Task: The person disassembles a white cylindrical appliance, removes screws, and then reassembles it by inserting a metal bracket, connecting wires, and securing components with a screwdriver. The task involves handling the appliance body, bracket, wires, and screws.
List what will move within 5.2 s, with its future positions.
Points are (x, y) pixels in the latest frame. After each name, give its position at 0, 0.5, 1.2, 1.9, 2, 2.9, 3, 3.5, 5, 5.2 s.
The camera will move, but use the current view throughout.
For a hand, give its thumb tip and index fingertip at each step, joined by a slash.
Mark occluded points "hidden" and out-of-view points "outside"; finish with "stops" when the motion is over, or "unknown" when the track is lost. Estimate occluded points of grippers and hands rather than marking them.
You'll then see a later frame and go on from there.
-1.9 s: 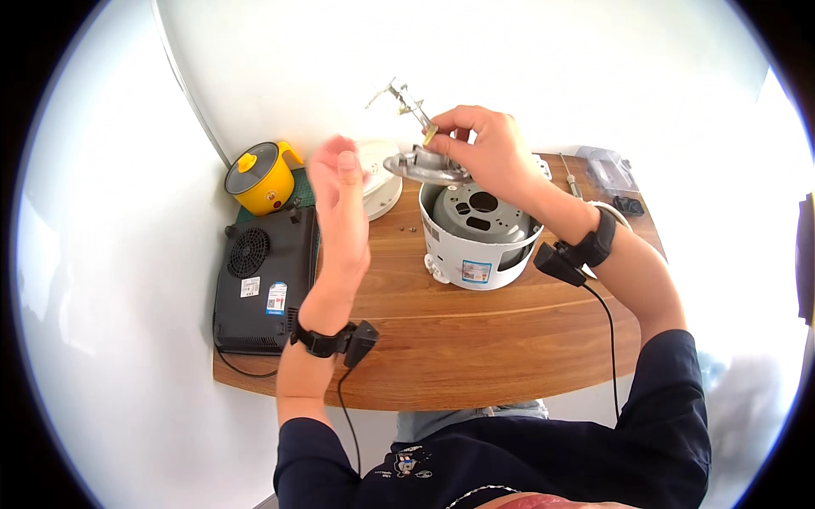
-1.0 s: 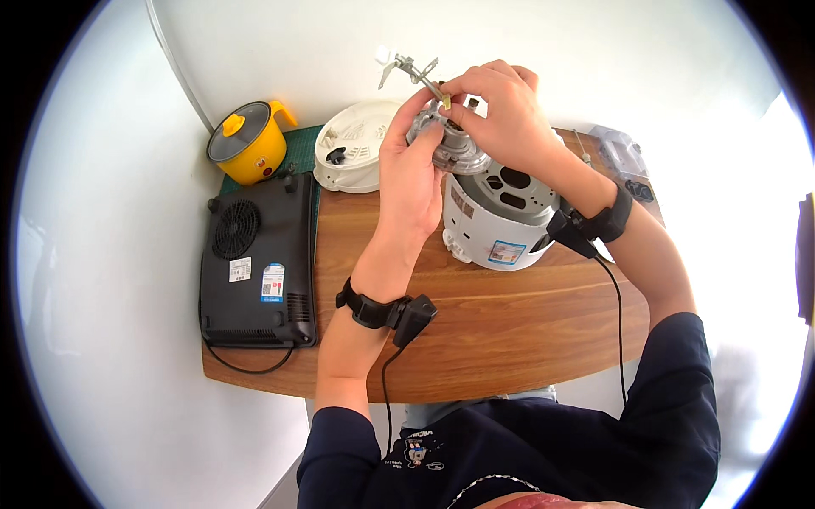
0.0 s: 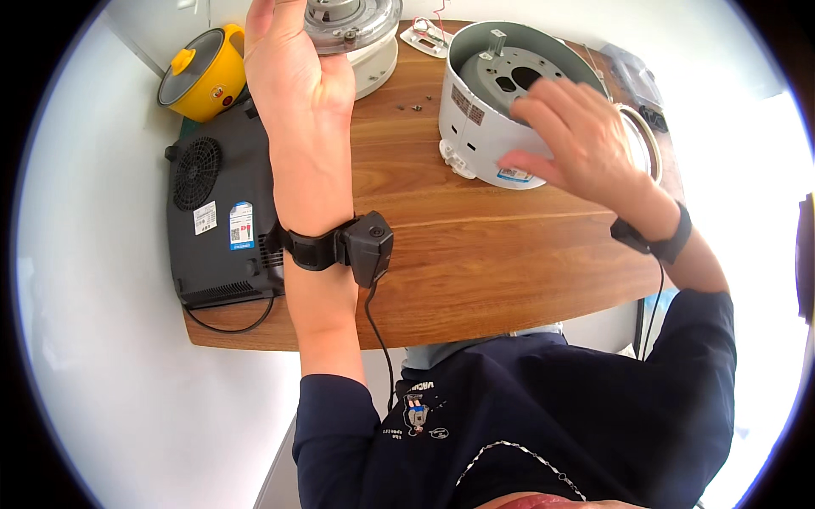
white cylindrical rice cooker body: (516, 106) (528, 96) (620, 46) (573, 12) (544, 22) (525, 48) (526, 48) (528, 51) (460, 96) (459, 98)
round heating plate with metal lever bracket and white button: (349, 18) (368, 18) (447, 62) (495, 119) (496, 111) (498, 43) (501, 44) (498, 40) (478, 37) (491, 38)
left hand: outside outside (459, 34)/(456, 28) (500, 68)/(491, 66) (500, 71)/(490, 67) (491, 112)/(483, 102) (490, 114)/(483, 104) (488, 123)/(481, 109) (491, 100)/(486, 80) (489, 98)/(483, 77)
right hand: (510, 146)/(526, 111) (539, 122)/(560, 103) (678, 29)/(686, 33) (655, 28)/(650, 17) (624, 61)/(636, 43) (535, 189)/(591, 170) (539, 188)/(591, 173) (544, 196)/(590, 183) (522, 41)/outside (500, 49)/(502, 22)

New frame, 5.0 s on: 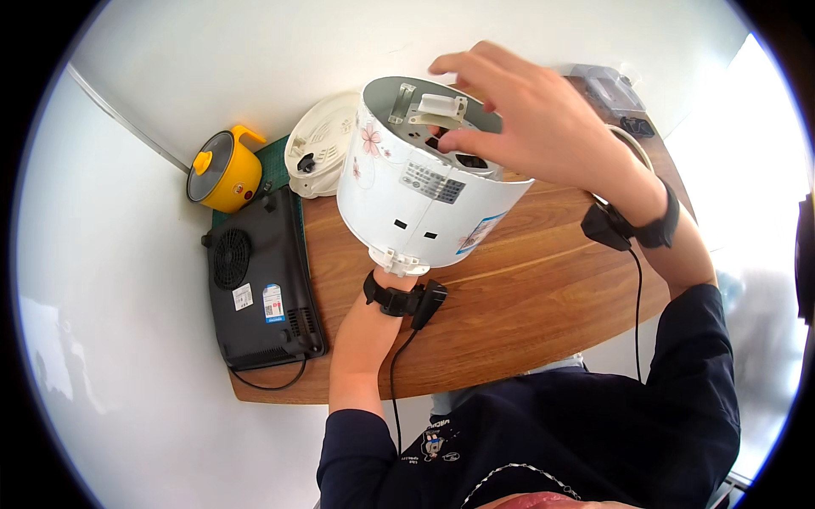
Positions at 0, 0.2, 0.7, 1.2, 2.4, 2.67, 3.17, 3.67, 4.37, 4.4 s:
white cylindrical rice cooker body: (430, 176) (430, 178) (439, 180) (442, 181) (470, 177) (471, 178) (472, 178) (474, 173) stops
round heating plate with metal lever bracket and white button: (437, 115) (443, 117) (452, 118) (459, 117) (491, 146) (480, 147) (489, 143) (486, 142) (491, 145) (493, 146)
left hand: (460, 171)/(454, 152) (458, 169)/(452, 150) (458, 164)/(451, 145) (447, 179)/(444, 159) (393, 182)/(405, 174) (398, 184)/(406, 175) (399, 186)/(415, 177) (386, 186)/(386, 171) (515, 238)/(507, 222) (510, 242)/(503, 225)
right hand: (452, 126)/(449, 78) (444, 133)/(442, 104) (455, 122)/(459, 106) (467, 109)/(468, 94) (498, 145)/(495, 126) (486, 145)/(476, 123) (499, 131)/(489, 116) (498, 132)/(489, 114) (506, 135)/(498, 121) (508, 136)/(501, 122)

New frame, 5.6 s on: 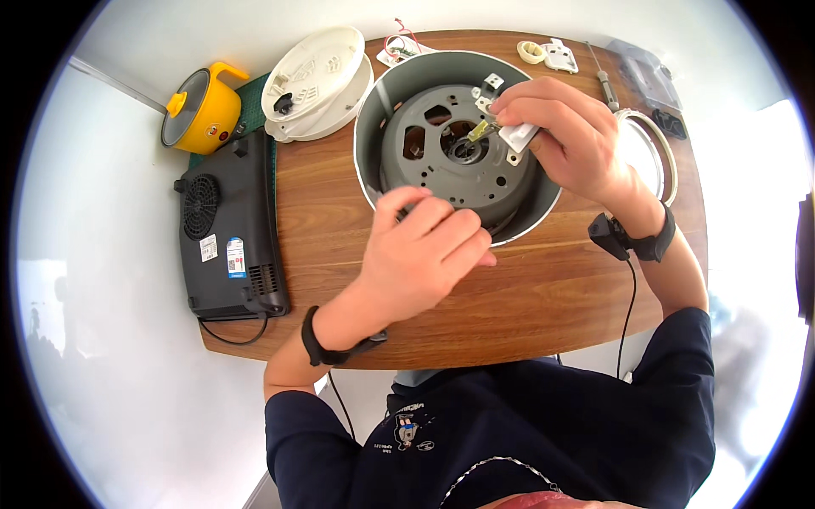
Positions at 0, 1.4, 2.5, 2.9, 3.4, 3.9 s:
white cylindrical rice cooker body: (457, 148) (466, 132) stops
round heating plate with metal lever bracket and white button: (486, 130) (516, 118) (510, 112) (504, 106) (508, 106) (515, 113)
left hand: (484, 256)/(472, 238) (465, 232)/(423, 214) stops
right hand: (524, 121)/(509, 112) (555, 126)/(550, 113) (551, 116)/(541, 101) (545, 110)/(533, 89) (550, 114)/(539, 91) (558, 122)/(546, 105)

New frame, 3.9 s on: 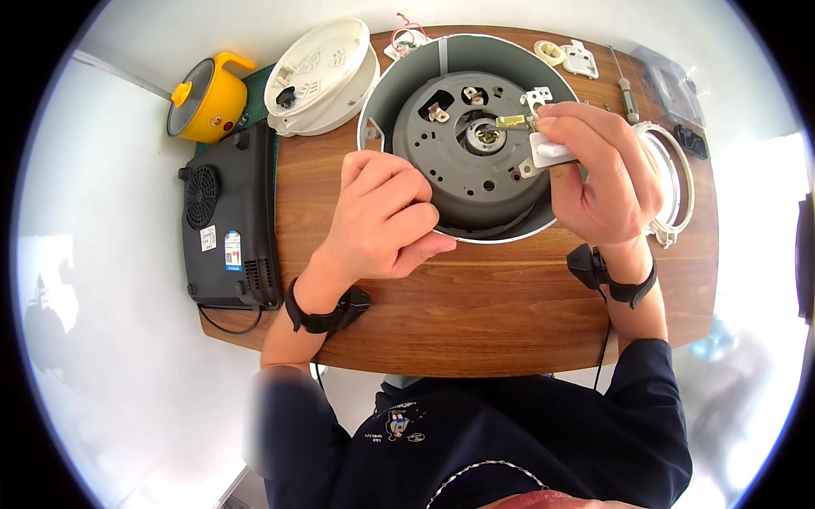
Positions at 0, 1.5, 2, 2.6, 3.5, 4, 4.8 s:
white cylindrical rice cooker body: (469, 137) (464, 156) stops
round heating plate with metal lever bracket and white button: (517, 126) (423, 153) (411, 159) (404, 158) (421, 149) (425, 148) (442, 153)
left hand: (458, 245)/(416, 226) (428, 172)/(415, 110) (404, 160)/(408, 120) (437, 183)/(414, 127) (421, 165)/(401, 135) (417, 170)/(400, 138) (397, 186)/(417, 144)
right hand: (567, 139)/(552, 121) (458, 158)/(435, 140) (435, 156)/(418, 143) (436, 162)/(400, 138) (455, 165)/(438, 107) (450, 157)/(444, 133) (472, 145)/(449, 127)

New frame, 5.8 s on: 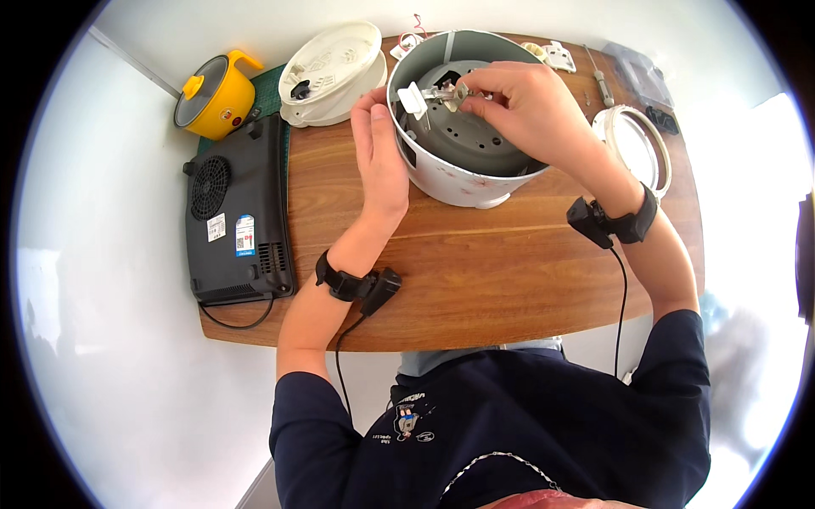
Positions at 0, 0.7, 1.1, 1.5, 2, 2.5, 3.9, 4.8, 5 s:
white cylindrical rice cooker body: (474, 121) (484, 119) (486, 121) (490, 122) (488, 123) (481, 124) stops
round heating plate with metal lever bracket and white button: (450, 94) (438, 111) (434, 118) (438, 118) (422, 125) (441, 121) (435, 122) stops
left hand: (376, 106)/(391, 87) (384, 116)/(400, 95) (390, 125)/(399, 101) (396, 126)/(402, 103) (396, 131)/(402, 107) (392, 132)/(402, 107) (386, 135)/(391, 110) stops
right hand: (475, 102)/(464, 90) (465, 110)/(466, 104) (471, 118)/(449, 105) (468, 118)/(456, 110) (451, 125)/(449, 120) (487, 126)/(469, 105) (485, 116)/(475, 103) (485, 118)/(469, 98) (485, 114)/(467, 97)

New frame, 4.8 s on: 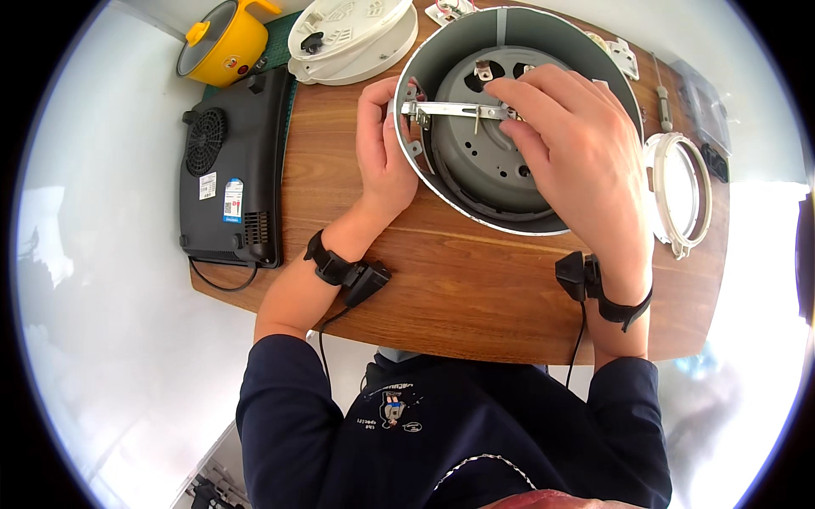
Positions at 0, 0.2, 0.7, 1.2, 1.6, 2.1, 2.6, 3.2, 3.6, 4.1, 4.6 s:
white cylindrical rice cooker body: (516, 122) (512, 120) (513, 117) (513, 118) (514, 117) (515, 118) (513, 118) (518, 117) (521, 115) (536, 114) (536, 114)
round heating plate with metal lever bracket and white button: (460, 111) (455, 109) (424, 107) (441, 107) (434, 108) (419, 108) (419, 109) (432, 107) (431, 107) (440, 101) (432, 104)
left hand: (392, 110)/(409, 84) (396, 110)/(412, 86) (404, 111)/(417, 89) (400, 111)/(415, 85) (396, 111)/(409, 85) (398, 113)/(410, 84) (398, 111)/(409, 84) (402, 110)/(413, 83) (407, 110)/(416, 84) (412, 5)/outside (465, 3)/(489, 5)
right hand: (521, 119)/(506, 91) (523, 116)/(502, 91) (469, 146)/(440, 114) (487, 134)/(452, 98) (505, 134)/(454, 104) (497, 141)/(435, 109) (490, 135)/(433, 106) (484, 136)/(437, 89) (488, 133)/(447, 96) (501, 136)/(470, 100) (488, 137)/(468, 101)

